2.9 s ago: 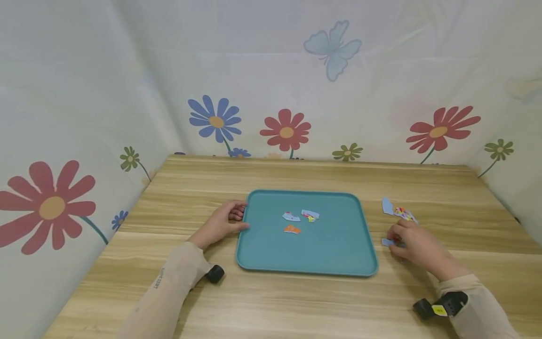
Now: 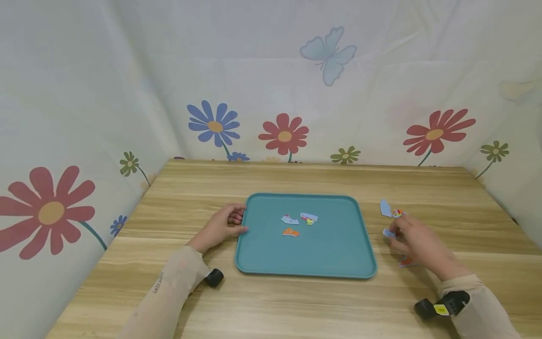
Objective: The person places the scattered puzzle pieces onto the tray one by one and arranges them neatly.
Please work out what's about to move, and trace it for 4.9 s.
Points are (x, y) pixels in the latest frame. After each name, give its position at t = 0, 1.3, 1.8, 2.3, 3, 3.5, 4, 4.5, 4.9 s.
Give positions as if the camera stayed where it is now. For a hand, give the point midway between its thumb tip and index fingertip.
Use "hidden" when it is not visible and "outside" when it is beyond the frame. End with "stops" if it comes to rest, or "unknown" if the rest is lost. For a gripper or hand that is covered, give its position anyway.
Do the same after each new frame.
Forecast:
light blue puzzle piece with red pattern: (390, 234) (347, 210) (336, 213) (329, 213) (327, 214) (329, 215) (335, 213) stops
right hand: (382, 234) (342, 212) (332, 215) (324, 214) (322, 214) (323, 212) (333, 207) (353, 210) (372, 223)

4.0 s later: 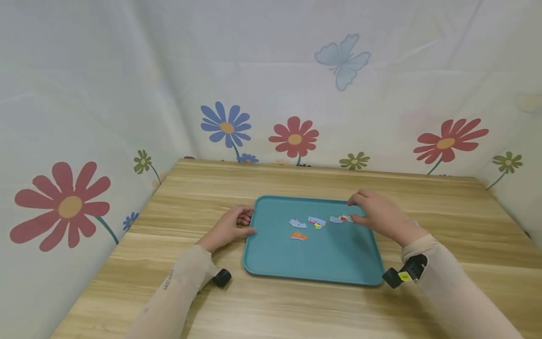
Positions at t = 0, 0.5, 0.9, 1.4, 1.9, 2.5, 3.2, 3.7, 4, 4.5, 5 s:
right hand: (343, 211) (363, 215) (381, 229) (396, 242) (403, 257) (407, 266) stops

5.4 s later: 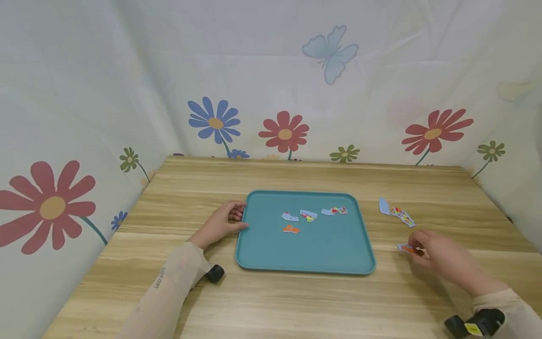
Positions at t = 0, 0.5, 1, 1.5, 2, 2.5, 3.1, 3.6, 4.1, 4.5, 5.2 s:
orange puzzle piece: (409, 250) (399, 234) (378, 229) (347, 229) (328, 227) (315, 229) stops
right hand: (399, 250) (389, 236) (366, 230) (340, 229) (322, 227) (309, 228) (306, 229) (312, 222) (328, 214) (347, 215) (375, 230)

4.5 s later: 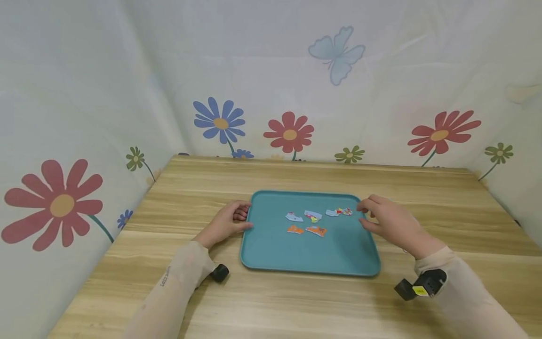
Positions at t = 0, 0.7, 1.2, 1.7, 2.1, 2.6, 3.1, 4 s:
narrow light blue puzzle piece: (416, 250) (416, 250) (413, 249) (411, 249) (410, 250) (412, 248) (410, 246) (382, 239)
right hand: (351, 216) (379, 232) (392, 244) (400, 249) (402, 250) (403, 251) (403, 247) (374, 239)

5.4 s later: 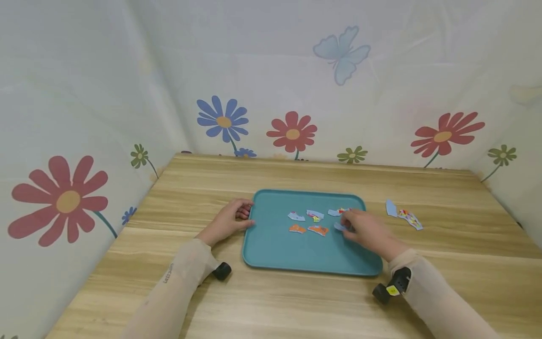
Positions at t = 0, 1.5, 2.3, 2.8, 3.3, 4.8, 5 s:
right hand: (337, 228) (347, 217) (366, 210) (380, 209) stops

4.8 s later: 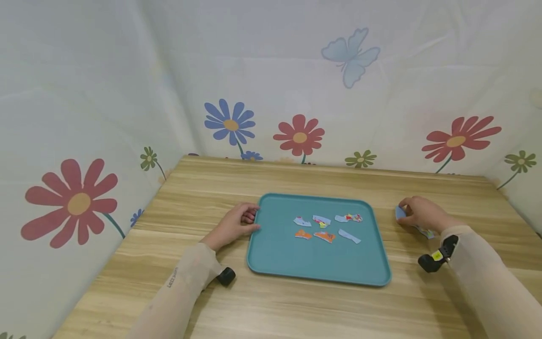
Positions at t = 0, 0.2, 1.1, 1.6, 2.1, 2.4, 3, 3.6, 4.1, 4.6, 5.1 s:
large light blue puzzle piece: (401, 213) (401, 213) (401, 214) (403, 213) (404, 210) (396, 210) (370, 219) (339, 241) (322, 252) (317, 258) (318, 259)
right hand: (390, 213) (389, 213) (390, 214) (392, 212) (392, 209) (385, 209) (359, 219) (329, 236) (314, 246) (308, 251) (309, 255)

